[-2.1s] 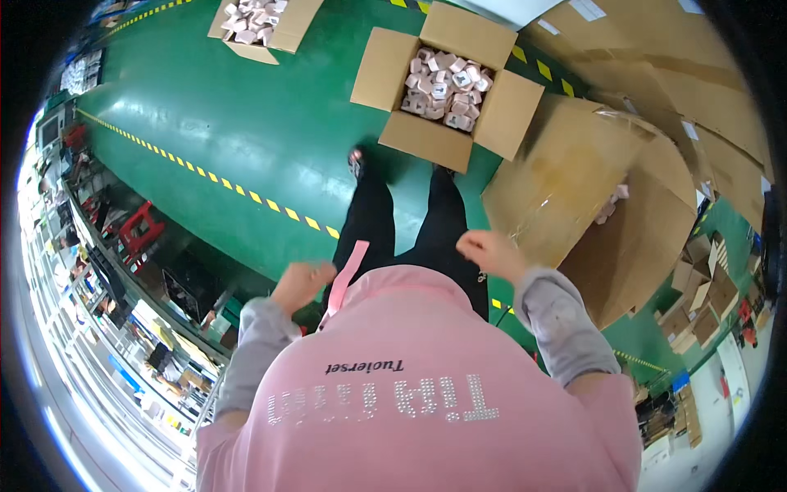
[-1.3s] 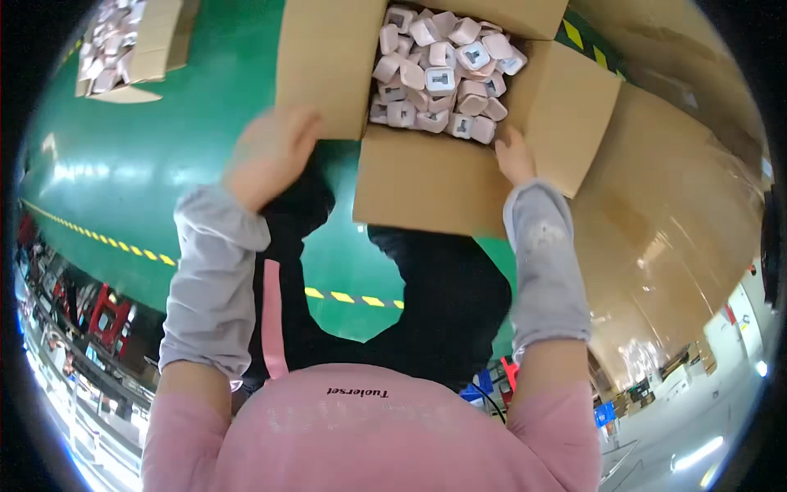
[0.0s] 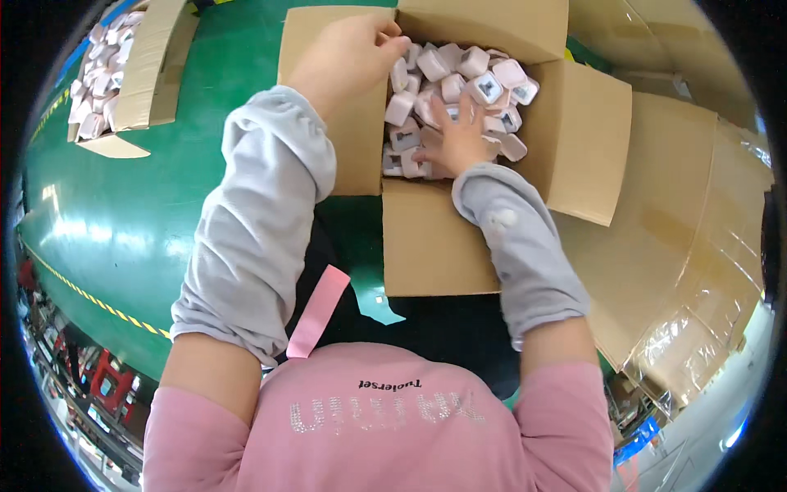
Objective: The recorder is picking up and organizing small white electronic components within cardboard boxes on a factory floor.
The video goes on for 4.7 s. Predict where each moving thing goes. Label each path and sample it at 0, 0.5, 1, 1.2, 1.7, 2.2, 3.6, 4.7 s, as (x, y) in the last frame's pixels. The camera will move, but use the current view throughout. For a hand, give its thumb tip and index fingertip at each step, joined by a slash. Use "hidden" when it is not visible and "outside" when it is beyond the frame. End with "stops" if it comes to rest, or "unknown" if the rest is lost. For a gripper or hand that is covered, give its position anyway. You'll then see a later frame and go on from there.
pale pink hinged case: hidden (501, 128) (518, 139) (511, 126) (632, 149) hidden hidden hidden
pale pink hinged case: hidden (550, 142) (746, 289) hidden hidden hidden hidden hidden
pale pink hinged case: hidden hidden hidden hidden hidden hidden (487, 77) (570, 69)
left hand: (401, 43)/(390, 37) (482, 74)/(475, 81) (518, 172)/(542, 91) (512, 160)/(537, 76) (506, 129)/(523, 58) (427, 20)/(400, 9) (500, 125)/(502, 40) (487, 45)/outside
right hand: (430, 152)/(444, 104) (529, 154)/(525, 110) (745, 270)/(749, 255) unknown

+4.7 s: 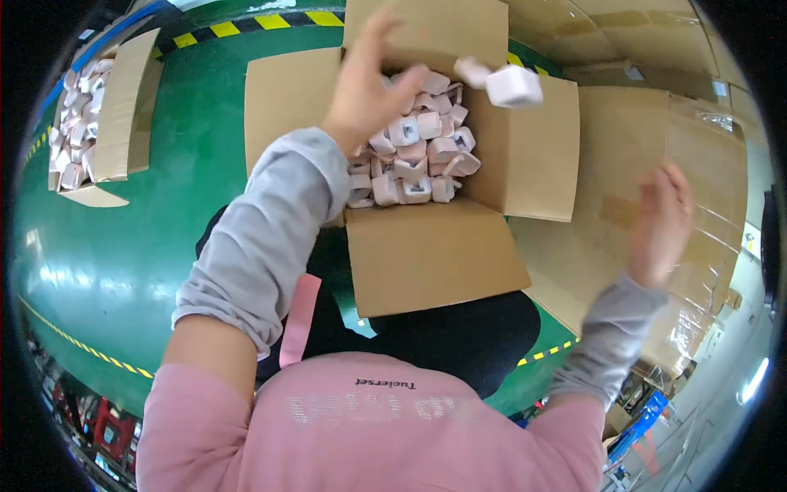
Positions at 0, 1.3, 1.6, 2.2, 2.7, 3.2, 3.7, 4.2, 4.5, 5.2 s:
pink case with yellow dot: hidden (435, 117) (516, 109) (480, 117) (468, 78) (449, 41) (466, 88) (491, 98) (458, 83) (457, 164)
pale pink hinged case: hidden hidden (432, 111) (420, 133) (413, 108) (415, 93) (499, 152) (456, 136) (416, 126) (418, 92)
pale pink hinged case: hidden (439, 145) (503, 147) (485, 165) (502, 127) (511, 111) (738, 321) hidden hidden hidden
pale pink hinged case: hidden hidden (482, 193) (486, 229) (462, 203) hidden hidden hidden hidden hidden
left hand: (433, 75)/(412, 18) (383, 154)/(391, 134) (432, 101)/(445, 96) (469, 97)/(475, 124) (447, 76)/(456, 88) (429, 47)/(449, 68) (460, 147)/(478, 130) (471, 130)/(482, 106) (435, 102)/(455, 93) (413, 121)/(401, 101)
right hand: (661, 184)/(667, 166) (436, 165)/(448, 122) (501, 179)/(478, 125) (502, 202)/(457, 156) (534, 141)/(478, 125) (545, 120)/(514, 114) (741, 311)/(744, 335) (580, 131)/(562, 111) (501, 156)/(509, 142) (496, 155)/(490, 151)

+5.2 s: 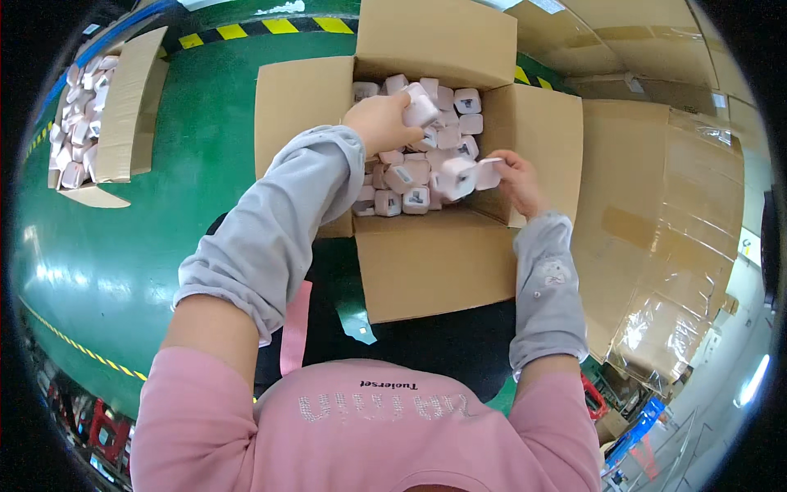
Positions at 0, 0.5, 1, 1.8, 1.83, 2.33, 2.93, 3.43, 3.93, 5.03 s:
pink case with yellow dot: (457, 176) (609, 175) (387, 200) hidden hidden hidden hidden hidden hidden hidden
pale pink hinged case: (419, 105) (427, 121) (416, 123) hidden hidden hidden hidden hidden hidden hidden
pale pink hinged case: hidden hidden hidden (569, 219) (571, 221) (467, 209) hidden hidden hidden hidden
bunch of pale pink cases: hidden hidden hidden hidden hidden hidden hidden (483, 128) (422, 205) hidden
left hand: (415, 134)/(402, 114) (423, 148)/(412, 126) (416, 140)/(401, 120) (398, 111)/(390, 99) (391, 110)/(384, 99) (342, 97)/(340, 86) (362, 62)/(366, 57) (422, 80)/(445, 102) (307, 41)/(316, 41) (341, 48)/(351, 53)
right hand: (495, 166)/(488, 161) (601, 161)/(572, 160) (452, 184)/(457, 177) (593, 222)/(558, 169) (597, 227)/(563, 173) (473, 215)/(473, 183) (407, 94)/(425, 80) (551, 137)/(513, 99) (439, 200)/(435, 186) (397, 125)/(403, 89)

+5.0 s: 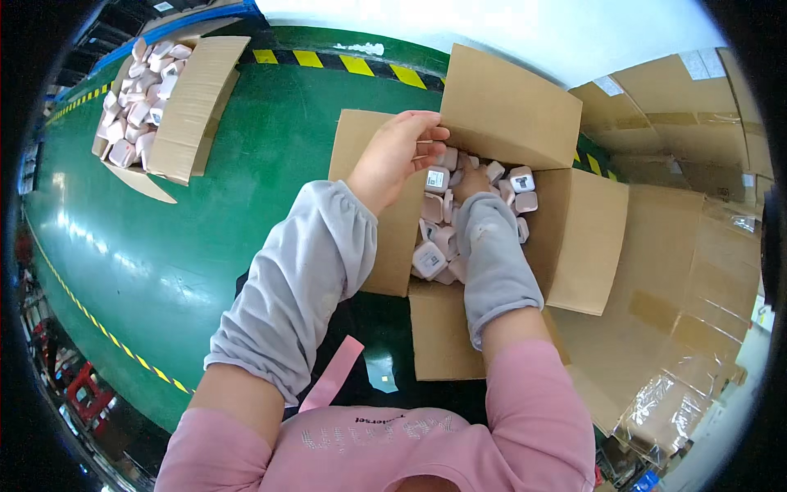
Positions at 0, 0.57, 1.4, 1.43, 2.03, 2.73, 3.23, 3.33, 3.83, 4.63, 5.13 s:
bunch of pale pink cases: hidden (560, 232) (549, 261) (549, 260) (532, 219) (509, 168) (526, 195) (506, 206) hidden hidden hidden
pale pink hinged case: hidden hidden (569, 258) (569, 257) (564, 225) (746, 345) hidden hidden hidden hidden hidden
left hand: (429, 115)/(435, 121) (469, 145)/(468, 151) (543, 217)/(552, 219) (547, 225)/(554, 223) (526, 189)/(544, 197) (490, 152)/(517, 147) (511, 169)/(516, 145) (503, 150)/(500, 128) (432, 106)/(438, 105) (445, 126)/(451, 130) (470, 138)/(474, 144)
right hand: (453, 189)/(463, 153) (596, 237)/(598, 183) (593, 273)/(593, 194) (589, 273)/(591, 194) (570, 245)/(579, 203) (741, 315)/(751, 336) (671, 237)/(684, 228) (616, 211)/(619, 199) (497, 188)/(523, 164) (472, 196)/(495, 160) (473, 202)/(490, 170)

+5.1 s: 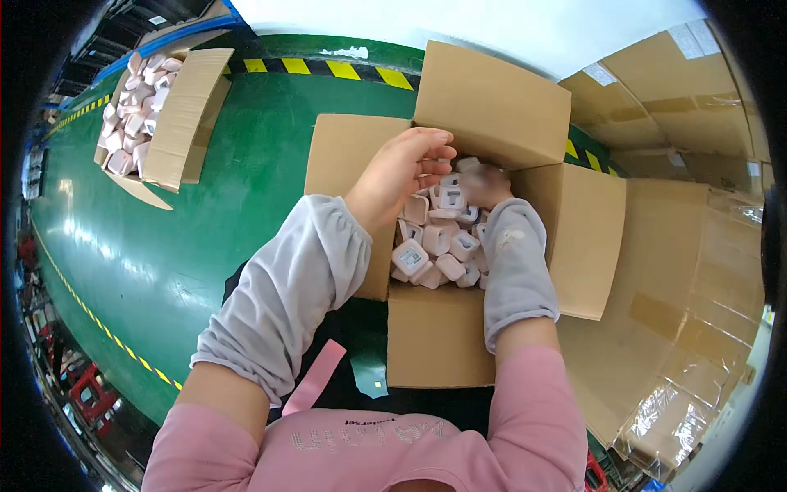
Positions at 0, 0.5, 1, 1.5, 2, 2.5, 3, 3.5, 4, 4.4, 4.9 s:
bunch of pale pink cases: hidden (504, 187) (538, 243) (541, 250) (517, 227) (470, 189) (485, 232) (518, 223) (600, 253) hidden hidden
pale pink hinged case: hidden hidden (510, 170) (491, 138) (470, 166) (459, 65) (348, 112) stops
left hand: (441, 133)/(449, 140) (449, 131)/(454, 138) (506, 171)/(510, 162) (455, 130)/(501, 137) (454, 176)/(468, 179) (458, 155)/(491, 177) (481, 207)/(511, 236) (468, 154)/(503, 169) (505, 184)/(520, 171) (348, 86)/(345, 79) (332, 137)/(332, 104)
right hand: (468, 204)/(486, 171) (500, 203)/(507, 191) (559, 229)/(548, 208) (597, 225)/(560, 220) (563, 201)/(514, 188) (551, 229)/(553, 230) (501, 269)/(556, 191) (534, 254)/(530, 220) (633, 268)/(617, 232) unknown

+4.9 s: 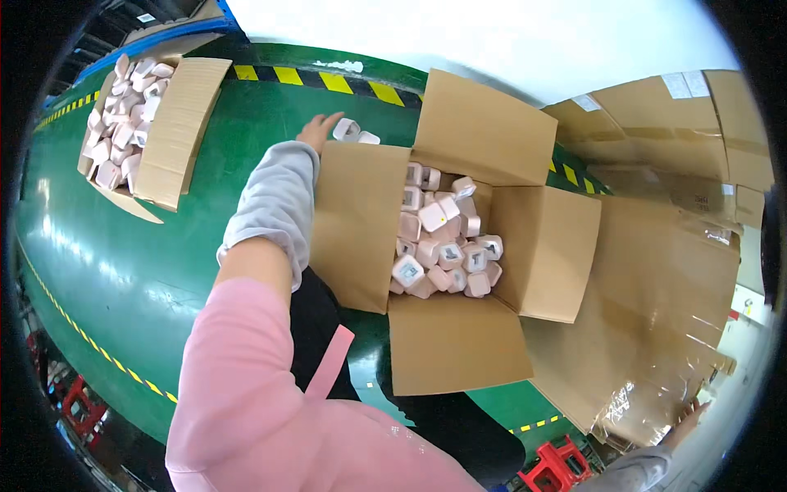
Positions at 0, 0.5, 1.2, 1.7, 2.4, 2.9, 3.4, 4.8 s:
open cardboard box of pink cases: (465, 240) (465, 240) (465, 240) (468, 241) (455, 265) (444, 263) (428, 244) (454, 260)
pale pink hinged case: (348, 130) (359, 68) (493, 216) (456, 199) hidden hidden hidden hidden
left hand: (337, 146)/(340, 114) (334, 85)/(350, 93) (473, 160)/(489, 212) (444, 245)/(439, 222) (405, 325)/(400, 312) (258, 437)/(253, 437) (264, 450)/(269, 431) (476, 296)/(480, 277)
right hand: (706, 402)/(694, 397) (694, 398)/(694, 398) (625, 310)/(639, 299) (455, 341)/(456, 297) (470, 306)/(472, 269) (503, 254)/(510, 240) (454, 281)/(449, 277) (469, 301)/(474, 298)

